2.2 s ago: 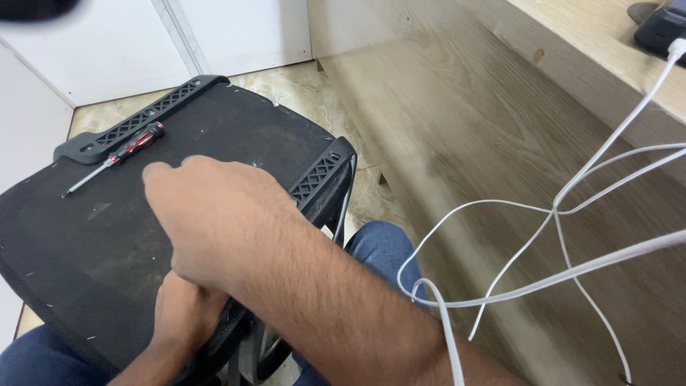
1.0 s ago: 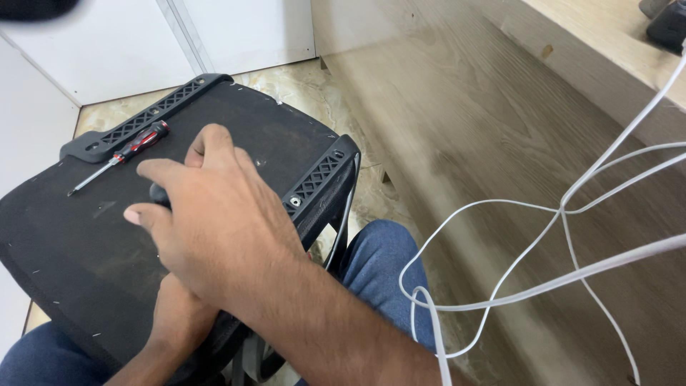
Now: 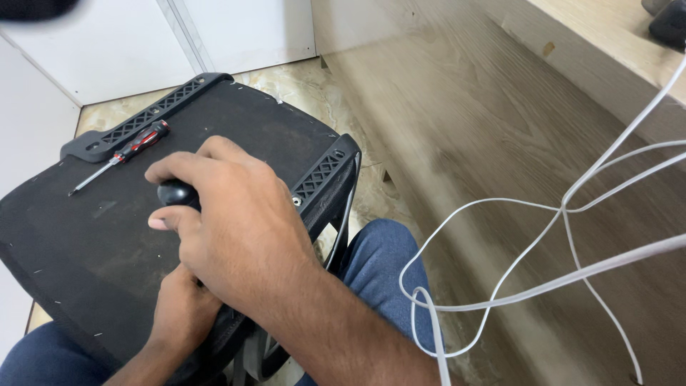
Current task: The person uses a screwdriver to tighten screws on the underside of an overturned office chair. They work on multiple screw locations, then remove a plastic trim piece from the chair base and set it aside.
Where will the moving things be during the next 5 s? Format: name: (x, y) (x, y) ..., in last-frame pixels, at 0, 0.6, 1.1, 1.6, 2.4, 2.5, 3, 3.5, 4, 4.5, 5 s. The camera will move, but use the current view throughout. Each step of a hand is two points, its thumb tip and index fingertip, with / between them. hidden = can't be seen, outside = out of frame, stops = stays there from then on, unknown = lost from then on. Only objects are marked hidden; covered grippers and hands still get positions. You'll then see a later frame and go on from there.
black-handled screwdriver: (183, 197) (179, 195) (180, 191) (167, 195) (166, 188) (174, 203) (189, 195) (203, 190) (189, 185) stops
left hand: (228, 279)/(221, 274) (228, 277)/(220, 274) (231, 276)/(222, 267) (206, 285)/(211, 273) (209, 280)/(206, 281) (215, 281)/(216, 280) (235, 274)/(227, 270) (234, 279)/(229, 267) (233, 275)/(229, 260) (240, 276)/(230, 269) (237, 272)/(231, 267)
right hand: (154, 223)/(158, 187) (150, 217)/(159, 179) (171, 205)/(163, 164) (186, 216)/(141, 170) (164, 201)/(147, 167) (140, 214)/(150, 187) (153, 205)/(166, 181) (169, 184)/(169, 159) (188, 196)/(167, 163) (173, 199)/(156, 178) (169, 209)/(163, 190)

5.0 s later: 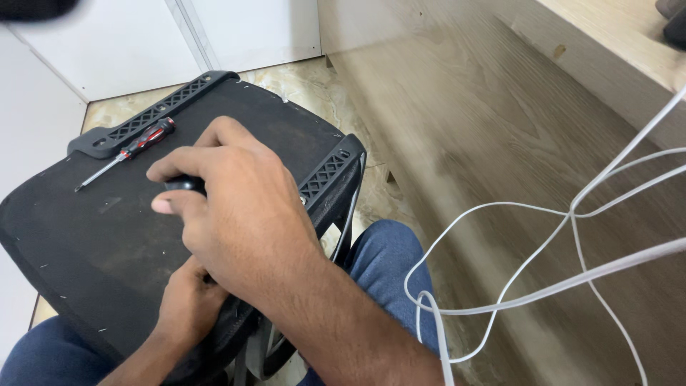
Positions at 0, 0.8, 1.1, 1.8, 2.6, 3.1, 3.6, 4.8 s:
left hand: (238, 271)/(233, 266) (239, 272)/(239, 262) (234, 272)/(234, 266) (235, 272)/(232, 267) (239, 272)/(235, 260) (239, 270)/(236, 261) (236, 275)/(230, 268) (229, 281)/(223, 286)
right hand: (171, 208)/(166, 189) (196, 195)/(170, 157) (157, 207)/(169, 174) (163, 207)/(164, 179) (195, 191)/(165, 172) (180, 198)/(166, 179) (161, 209)/(157, 183) (200, 202)/(170, 177)

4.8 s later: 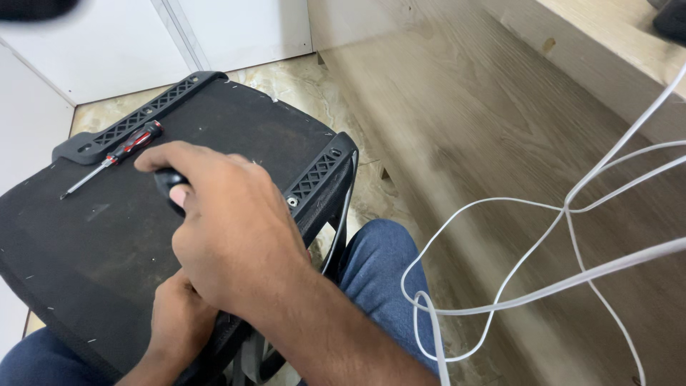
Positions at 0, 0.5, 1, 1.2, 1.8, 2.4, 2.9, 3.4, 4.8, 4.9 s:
black-handled screwdriver: (173, 186) (188, 180) (193, 183) (186, 182) (188, 186) (182, 180) (187, 182) (194, 190) (179, 188) (184, 205)
left hand: (225, 283)/(219, 289) (233, 278)/(231, 264) (234, 278)/(232, 269) (235, 276)/(231, 265) (236, 274)/(230, 269) (232, 280)/(224, 278) (234, 281)/(229, 274) (238, 278)/(232, 273) (230, 287)/(222, 287) (227, 285)/(222, 286)
right hand: (191, 205)/(160, 180) (181, 194)/(159, 154) (174, 196)/(162, 162) (184, 193)/(161, 157) (174, 200)/(153, 161) (173, 193)/(153, 158) (171, 203)/(161, 180) (162, 201)/(166, 173) (172, 196)/(141, 154) (151, 228)/(147, 180)

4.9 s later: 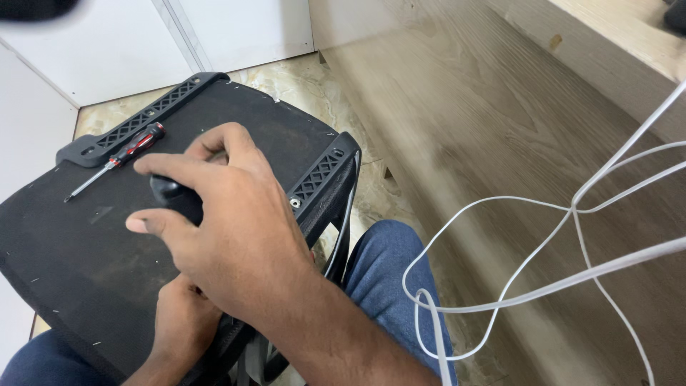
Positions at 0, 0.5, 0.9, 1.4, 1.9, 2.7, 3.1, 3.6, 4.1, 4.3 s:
black-handled screwdriver: (185, 204) (184, 204) (189, 186) (179, 185) (182, 183) (191, 184) (184, 195) (181, 202) (189, 206) (176, 194)
left hand: (229, 284)/(225, 285) (227, 284)/(228, 277) (239, 276)/(235, 263) (241, 279)/(232, 267) (238, 277)/(233, 267) (239, 278)/(231, 265) (234, 282)/(228, 278) stops
right hand: (152, 227)/(147, 178) (148, 217)/(140, 176) (200, 180)/(159, 149) (184, 191)/(144, 155) (188, 191)/(151, 158) (177, 207)/(164, 180) (154, 219)/(158, 182) (139, 233)/(151, 191) (136, 230)/(144, 178) (161, 214)/(138, 183)

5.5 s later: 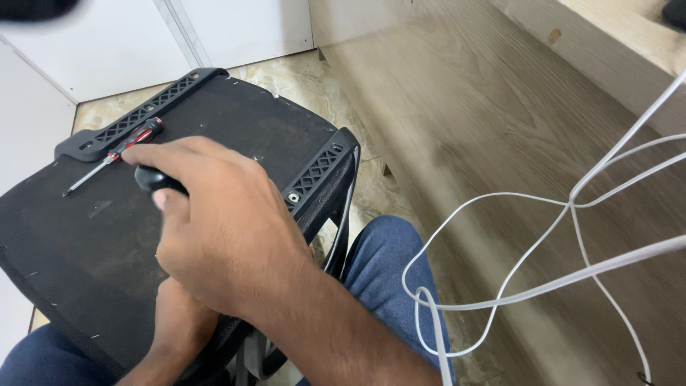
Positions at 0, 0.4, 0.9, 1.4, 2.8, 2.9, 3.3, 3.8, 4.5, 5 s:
black-handled screwdriver: (159, 182) (174, 180) (176, 175) (166, 181) (187, 190) (184, 180) (178, 193) (182, 192) (180, 178) (175, 184)
left hand: (210, 285)/(214, 279) (236, 278)/(226, 276) (234, 278)/(228, 276) (232, 281)/(226, 282) (235, 277)/(228, 279) (237, 276)/(229, 277) (230, 279)/(225, 275) (232, 277)/(226, 277) stops
right hand: (161, 196)/(126, 155) (166, 185)/(128, 143) (174, 193)/(143, 156) (167, 199)/(125, 160) (157, 206)/(157, 169) (170, 198)/(157, 170) (145, 207)/(135, 162) (148, 201)/(142, 165) (173, 197)/(145, 176) (166, 205)/(143, 174)

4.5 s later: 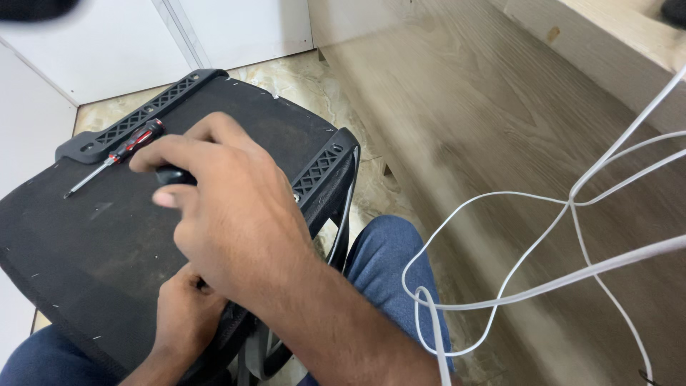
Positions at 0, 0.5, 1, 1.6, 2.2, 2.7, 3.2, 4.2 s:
black-handled screwdriver: (178, 179) (174, 184) (173, 189) (168, 190) (227, 117) (281, 148) (258, 205) (180, 263)
black office chair: (174, 211) (174, 211) (174, 211) (174, 211) (168, 220) (159, 226) (169, 219) (170, 223)
small silver screw: hidden hidden hidden hidden (231, 256) (220, 268) (174, 292) (176, 299)
left hand: (232, 280)/(227, 282) (233, 281)/(226, 282) (229, 280)/(223, 283) (231, 278)/(224, 280) (230, 260)/(227, 254) (219, 271)/(215, 268) (172, 292)/(167, 295) (172, 312)/(178, 295)
right hand: (171, 197)/(144, 177) (165, 205)/(141, 175) (168, 215)/(144, 187) (186, 210)/(119, 146) (198, 119)/(218, 60) (299, 119)/(321, 107) (272, 182)/(295, 162) (151, 255)/(195, 224)

